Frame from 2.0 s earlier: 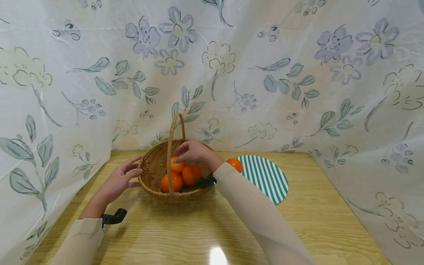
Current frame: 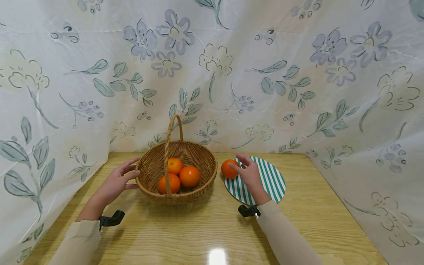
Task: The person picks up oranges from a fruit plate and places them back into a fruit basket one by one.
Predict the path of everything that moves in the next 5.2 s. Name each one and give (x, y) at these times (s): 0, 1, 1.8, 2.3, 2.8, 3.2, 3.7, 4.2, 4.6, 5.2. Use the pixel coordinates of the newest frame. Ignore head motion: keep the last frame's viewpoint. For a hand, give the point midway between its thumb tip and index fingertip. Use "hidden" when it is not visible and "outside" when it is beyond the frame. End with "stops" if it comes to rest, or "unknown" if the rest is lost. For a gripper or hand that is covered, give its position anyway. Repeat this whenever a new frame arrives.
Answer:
orange: (230, 169) (230, 168) (230, 169) (231, 168) (231, 166) (232, 163) (224, 161) (216, 156) (210, 155) (203, 149)
right hand: (233, 160) (230, 164) (231, 165) (231, 165) (232, 162) (233, 158) (226, 155) (219, 151) (212, 149) (201, 144)

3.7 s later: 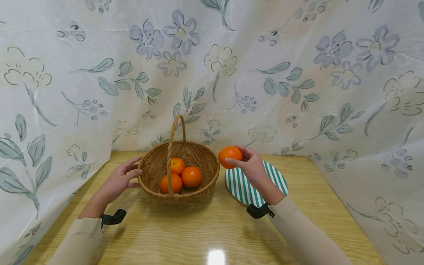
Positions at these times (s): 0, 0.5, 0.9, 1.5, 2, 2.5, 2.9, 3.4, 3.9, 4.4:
orange: (231, 158) (223, 152) (217, 151) (207, 146) (199, 144) (193, 147) (192, 149) (192, 153) stops
right hand: (230, 152) (224, 148) (217, 147) (206, 142) (199, 141) (191, 145) (191, 149) (192, 151) (193, 151) (196, 151)

